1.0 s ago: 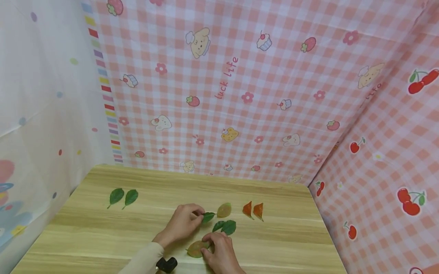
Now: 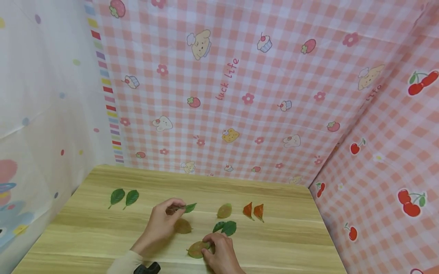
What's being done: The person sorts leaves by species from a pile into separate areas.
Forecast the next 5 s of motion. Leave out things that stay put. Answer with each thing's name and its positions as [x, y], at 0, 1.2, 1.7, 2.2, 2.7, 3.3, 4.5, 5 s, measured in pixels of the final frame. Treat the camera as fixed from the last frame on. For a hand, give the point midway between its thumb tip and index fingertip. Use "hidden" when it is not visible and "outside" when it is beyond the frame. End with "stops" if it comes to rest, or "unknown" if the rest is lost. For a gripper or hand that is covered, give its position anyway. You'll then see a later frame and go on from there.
green leaf: [191, 208] [152, 201] [146, 202] stops
orange leaf: [198, 250] [198, 250] [199, 250] [199, 250] [199, 250] [198, 250] [211, 231] [213, 227]
left hand: [187, 204] [150, 198] [145, 200] stops
right hand: [201, 242] [201, 241] [201, 242] [201, 242] [201, 242] [201, 242] [215, 228] [221, 222]

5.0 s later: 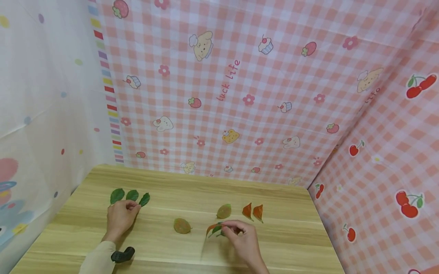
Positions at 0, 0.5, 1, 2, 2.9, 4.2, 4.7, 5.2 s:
orange leaf: [213, 227] [221, 226] [233, 219] [251, 214] [275, 212] [269, 212] stops
right hand: [220, 223] [225, 218] [234, 213] [251, 211] [272, 212] stops

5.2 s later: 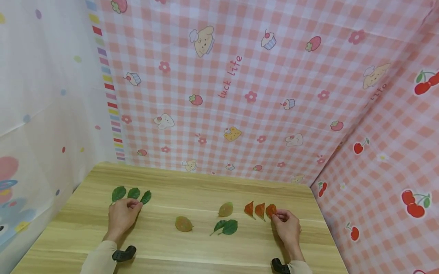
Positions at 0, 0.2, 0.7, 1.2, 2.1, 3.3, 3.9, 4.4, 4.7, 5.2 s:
left hand: [143, 201] [144, 201] [144, 202] [144, 202] [143, 198] [207, 231] [217, 228] [217, 227] [217, 227] [214, 231]
right hand: [271, 210] [271, 210] [271, 210] [271, 209] [277, 209] [250, 205] [231, 204] [224, 207] [220, 210] [219, 210]

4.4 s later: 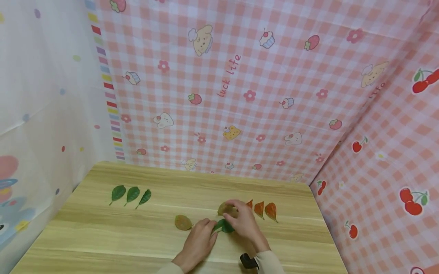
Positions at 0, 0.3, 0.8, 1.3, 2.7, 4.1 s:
green leaf: [219, 224] [218, 224] [219, 227] [218, 230] [183, 208] [160, 201]
left hand: [216, 226] [216, 226] [213, 230] [209, 233] [179, 211] [157, 202]

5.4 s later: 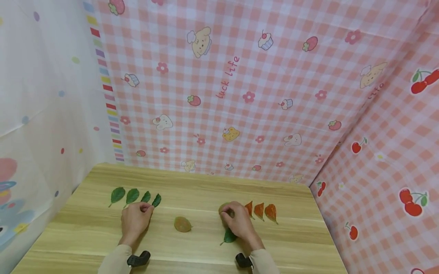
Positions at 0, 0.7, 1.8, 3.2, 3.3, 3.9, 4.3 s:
orange leaf: [224, 209] [219, 204] [233, 199] [245, 200] [248, 200] [270, 201] [284, 205]
right hand: [220, 209] [223, 208] [233, 205] [246, 205] [248, 205] [268, 206] [281, 209]

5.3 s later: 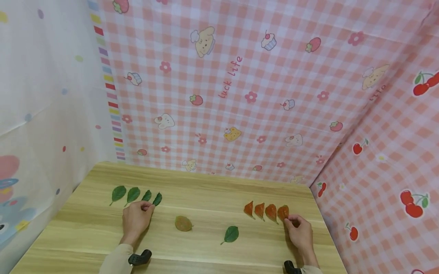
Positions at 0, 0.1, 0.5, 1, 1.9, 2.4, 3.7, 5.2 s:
broad green leaf: [231, 234] [231, 234] [231, 234] [231, 234] [231, 234] [231, 234] [231, 234] [224, 245]
left hand: [155, 203] [155, 203] [155, 203] [155, 203] [156, 203] [157, 203] [212, 227] [219, 245]
right hand: [282, 215] [282, 215] [282, 215] [283, 216] [282, 215] [282, 214] [272, 204] [224, 210]

